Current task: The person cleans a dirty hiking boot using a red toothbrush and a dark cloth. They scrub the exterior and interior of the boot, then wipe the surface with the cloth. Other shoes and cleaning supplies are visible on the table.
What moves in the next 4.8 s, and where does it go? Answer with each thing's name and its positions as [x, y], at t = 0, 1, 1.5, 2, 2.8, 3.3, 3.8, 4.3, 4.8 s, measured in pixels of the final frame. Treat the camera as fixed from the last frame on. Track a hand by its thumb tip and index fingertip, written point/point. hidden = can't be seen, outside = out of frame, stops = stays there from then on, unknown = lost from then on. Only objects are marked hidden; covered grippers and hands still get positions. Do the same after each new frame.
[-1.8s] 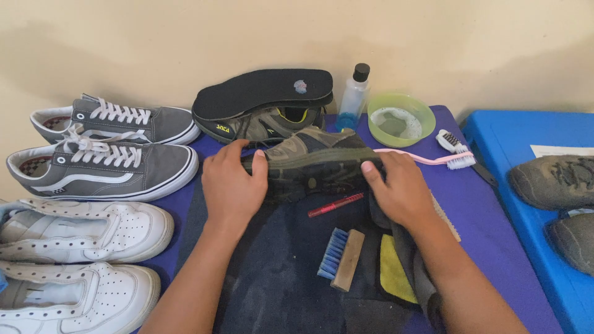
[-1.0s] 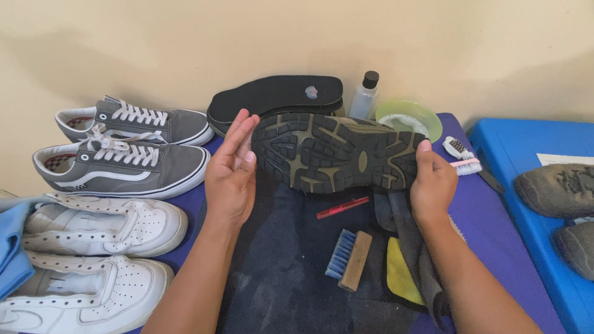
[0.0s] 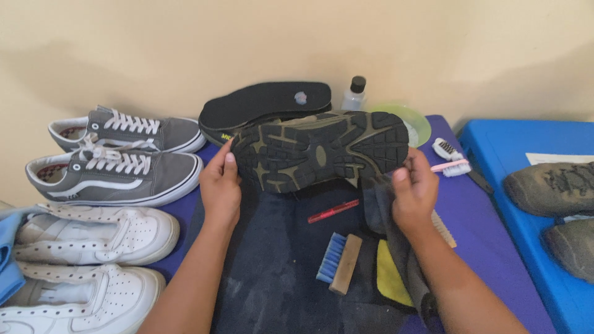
olive hiking shoe with yellow lining: [320, 150] [320, 156] [321, 141] [310, 157] [311, 170] [312, 170] [309, 160] [334, 154] [326, 151]
left hand: [230, 158]/[233, 141] [238, 158]/[239, 147] [239, 158]/[232, 130] [217, 155]/[231, 127] [229, 157]/[250, 133] [228, 155]/[253, 147] [220, 153]/[244, 146] [242, 163]/[269, 140] [235, 151]/[261, 139]
right hand: [401, 168]/[393, 151] [372, 178]/[390, 149] [379, 173]/[400, 137] [377, 170]/[382, 138] [373, 169]/[380, 153] [379, 177]/[379, 157] [382, 171]/[373, 148] [419, 152]/[379, 154] [397, 158]/[375, 153]

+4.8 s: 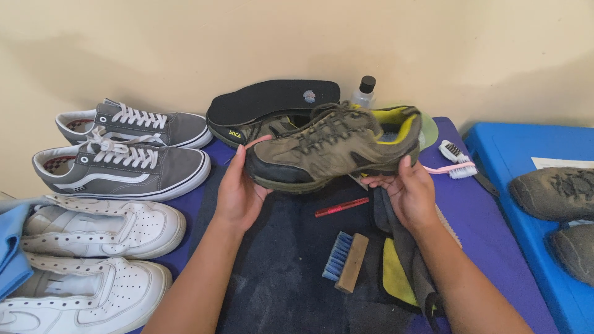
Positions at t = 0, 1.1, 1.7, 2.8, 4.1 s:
olive hiking shoe with yellow lining: [334, 149] [321, 156] [319, 152] [310, 162] [304, 173]
red toothbrush: [343, 207] [343, 207] [378, 193] [417, 161] [393, 172]
left hand: [244, 148]/[270, 136] [254, 156]/[268, 162] [251, 151]/[262, 178] [246, 162]/[256, 165] [297, 177]/[293, 157]
right hand: [405, 159]/[383, 153] [375, 168]/[382, 182] [367, 201]/[366, 192] [428, 156]/[401, 142] [383, 175]/[382, 165]

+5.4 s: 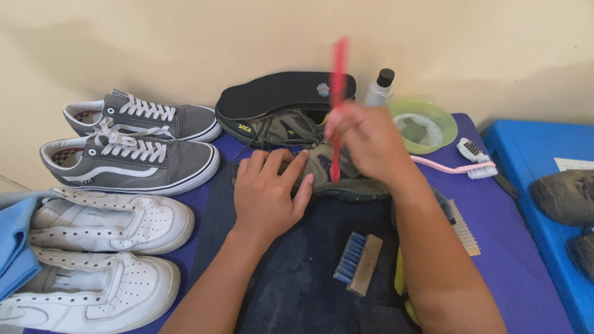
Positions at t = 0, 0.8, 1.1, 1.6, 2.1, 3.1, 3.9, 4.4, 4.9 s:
red toothbrush: [338, 109] [400, 120] [444, 105] [446, 150] [404, 152] [390, 170] [395, 173] [472, 149] [451, 141]
right hand: [330, 112]/[330, 133] [378, 140]/[372, 148] [420, 112]/[404, 115] [457, 139]/[439, 136] [409, 156]/[400, 147] [384, 163]/[374, 160] [395, 161]/[381, 164] [476, 134]/[468, 136] [459, 137]/[449, 129]

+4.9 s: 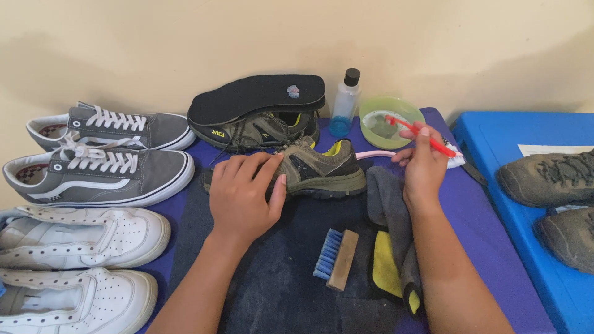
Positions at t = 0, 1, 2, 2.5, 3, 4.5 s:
olive hiking shoe with yellow lining: [291, 171] [287, 170] [276, 170] [276, 170] [276, 170] [286, 167]
red toothbrush: [420, 135] [364, 164] stops
left hand: [283, 174]/[283, 156] [285, 170]/[282, 153] [253, 204]/[266, 212] unknown
right hand: [427, 131]/[418, 124] [361, 162]/[352, 157] [370, 151]/[357, 156] [378, 148]/[362, 153] [373, 151]/[360, 157] [369, 152]/[356, 155]

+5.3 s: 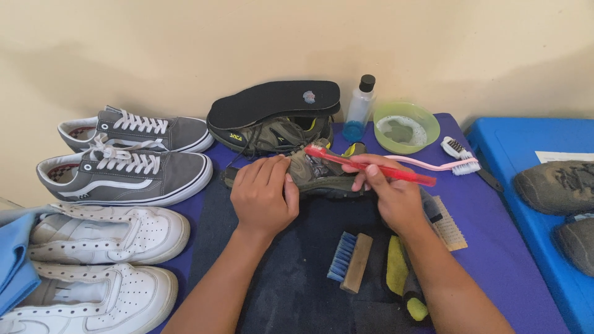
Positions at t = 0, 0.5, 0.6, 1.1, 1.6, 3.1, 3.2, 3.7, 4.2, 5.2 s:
red toothbrush: [371, 166] [377, 172] [373, 168] [375, 170] [378, 172] [391, 168] [390, 168] [382, 168] [376, 170] [384, 165]
right hand: [366, 165]/[351, 162] [375, 163]/[355, 164] [375, 162]/[355, 160] [374, 164]/[353, 160] [377, 162]/[356, 161] [387, 161]/[372, 165] [386, 161]/[371, 166] [376, 166]/[359, 167] [375, 164]/[357, 167] [380, 160]/[362, 164]

